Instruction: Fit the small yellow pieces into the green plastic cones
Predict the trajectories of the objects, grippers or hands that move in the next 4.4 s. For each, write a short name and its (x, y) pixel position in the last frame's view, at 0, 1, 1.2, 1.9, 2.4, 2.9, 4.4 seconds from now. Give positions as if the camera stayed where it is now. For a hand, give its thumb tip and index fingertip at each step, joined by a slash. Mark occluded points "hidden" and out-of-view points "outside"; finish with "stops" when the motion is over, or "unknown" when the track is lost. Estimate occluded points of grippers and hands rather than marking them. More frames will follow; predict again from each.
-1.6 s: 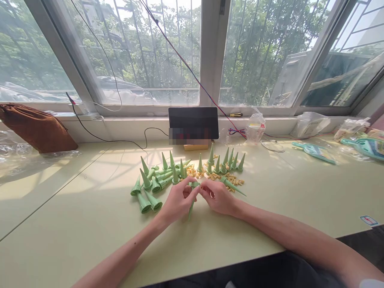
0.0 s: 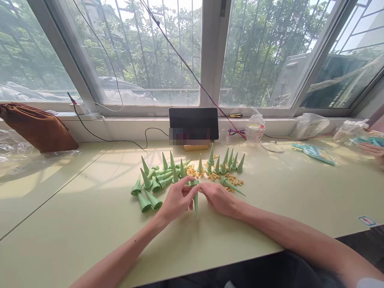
left hand: (201, 187)/(199, 184) (196, 180)/(194, 181) (196, 179)/(194, 182) (202, 186)/(200, 186) (200, 182)/(196, 184) stops
right hand: (205, 191)/(204, 198) (198, 192)/(198, 186) (200, 191)/(199, 187) (205, 187)/(211, 196) (201, 189)/(199, 183) stops

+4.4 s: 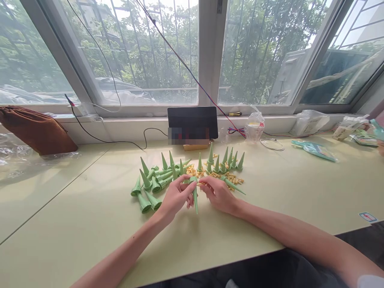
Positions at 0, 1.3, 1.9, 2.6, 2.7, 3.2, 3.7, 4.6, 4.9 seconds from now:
right hand: (202, 186)/(199, 186) (204, 184)/(201, 188) (204, 185)/(198, 184) (201, 188)/(200, 193) (201, 189)/(201, 194) (200, 190)/(202, 195) (201, 189)/(205, 196) (200, 188)/(209, 196) (200, 187)/(204, 195)

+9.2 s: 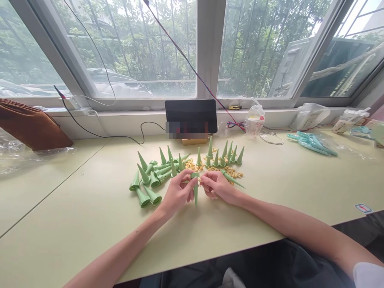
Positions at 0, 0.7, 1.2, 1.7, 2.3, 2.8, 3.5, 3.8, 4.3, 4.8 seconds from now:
green plastic cone: (196, 188) (195, 187) (198, 174) (196, 177) (196, 177) (198, 176) (196, 178) stops
left hand: (199, 178)/(197, 177) (198, 175)/(196, 178) (197, 179)/(199, 177) (199, 180)/(198, 186) (199, 180)/(197, 186) (199, 182)/(197, 185) (199, 182)/(197, 188) (198, 182)/(196, 187) (199, 182)/(197, 189) (198, 180)/(195, 179)

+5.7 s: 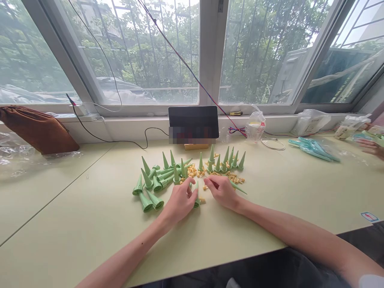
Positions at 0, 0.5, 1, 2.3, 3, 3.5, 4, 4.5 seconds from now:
left hand: (198, 189)/(197, 187) (199, 187)/(198, 193) (200, 189)/(198, 197) (201, 192)/(203, 194) (199, 194)/(201, 197) (200, 194)/(204, 197) (199, 194)/(202, 199) (200, 195)/(201, 202)
right hand: (206, 179)/(213, 190) (206, 180)/(205, 183) (205, 186)/(202, 191) (203, 186)/(199, 189) (203, 185)/(199, 188) (202, 186)/(199, 190) (202, 187)/(199, 190) (203, 183)/(197, 185)

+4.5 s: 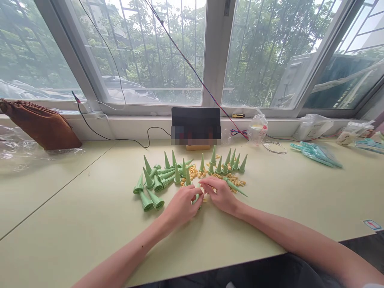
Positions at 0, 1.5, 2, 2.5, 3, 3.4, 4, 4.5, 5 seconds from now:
left hand: (201, 196)/(201, 203) (202, 195)/(204, 195) (202, 195)/(203, 196) (202, 195)/(203, 197) (204, 198)/(205, 201) stops
right hand: (204, 184)/(198, 185) (203, 187)/(199, 190) (203, 187)/(199, 191) (203, 188)/(199, 192) (204, 189)/(200, 196) stops

